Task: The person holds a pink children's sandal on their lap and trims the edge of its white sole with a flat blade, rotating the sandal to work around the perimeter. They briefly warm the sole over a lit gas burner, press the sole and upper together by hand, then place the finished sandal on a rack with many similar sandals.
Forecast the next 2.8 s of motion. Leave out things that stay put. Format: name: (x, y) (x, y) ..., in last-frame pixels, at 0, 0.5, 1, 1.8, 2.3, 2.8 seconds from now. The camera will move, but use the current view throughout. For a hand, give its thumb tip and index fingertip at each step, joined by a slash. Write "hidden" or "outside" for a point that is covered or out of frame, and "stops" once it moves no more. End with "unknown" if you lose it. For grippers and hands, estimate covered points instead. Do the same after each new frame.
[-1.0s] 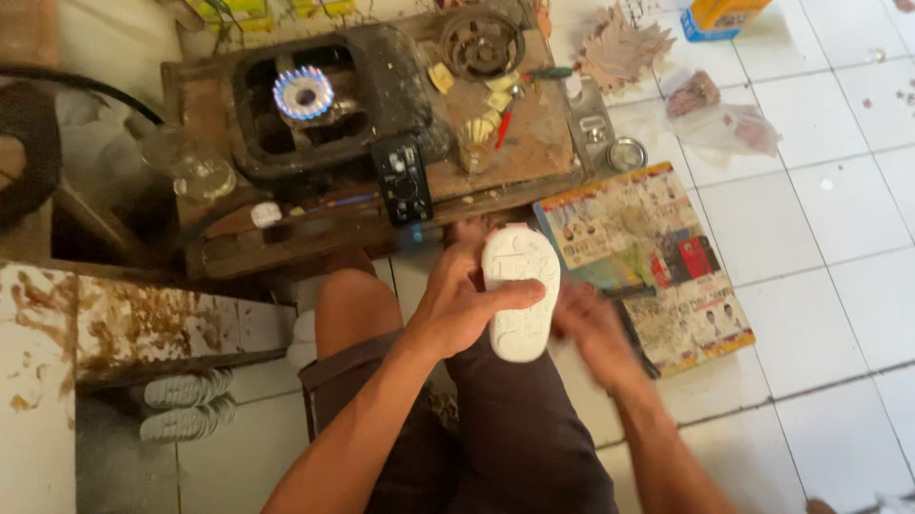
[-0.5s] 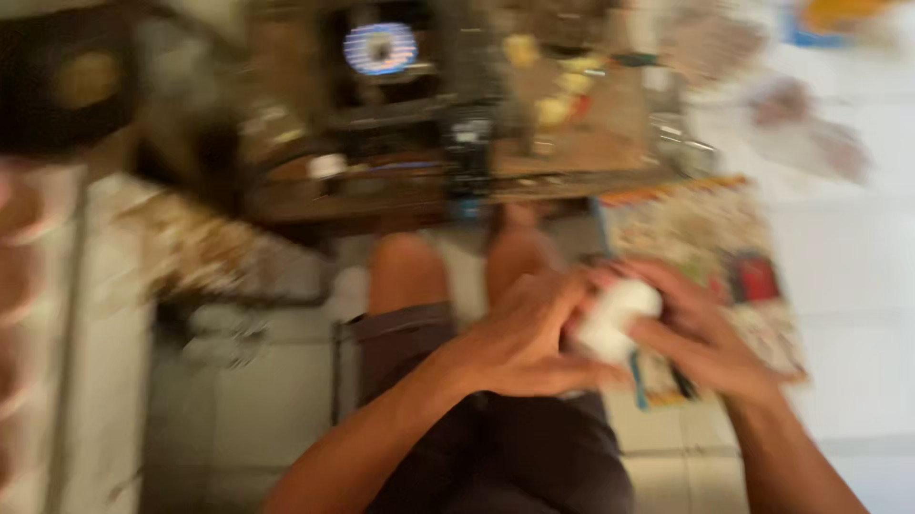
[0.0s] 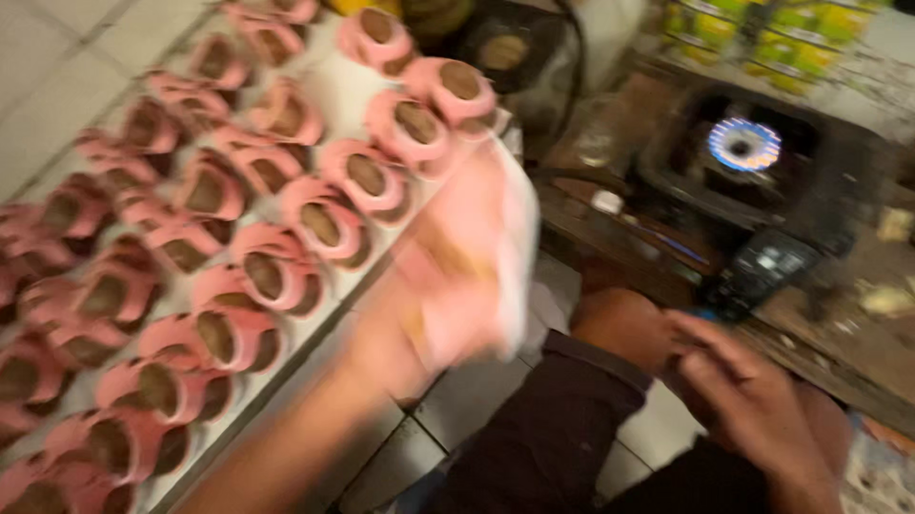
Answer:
pink sandal with white sole: (465, 257) (351, 76) (348, 86) (348, 86) hidden hidden
pink sandal upper with brown insole: (216, 61) (216, 61) (216, 61) (488, 205) (703, 318) (881, 267)
left hand: (438, 278)/(463, 241) (335, 7)/(297, 42) (335, 61)/(315, 65) (300, 107)/(268, 94) (674, 245)/(684, 234) (526, 310)/(531, 302)
right hand: (689, 356)/(676, 315) (715, 360)/(710, 334) (706, 369)/(704, 341) (693, 360)/(696, 333) (648, 344)/(730, 265) outside/(893, 279)

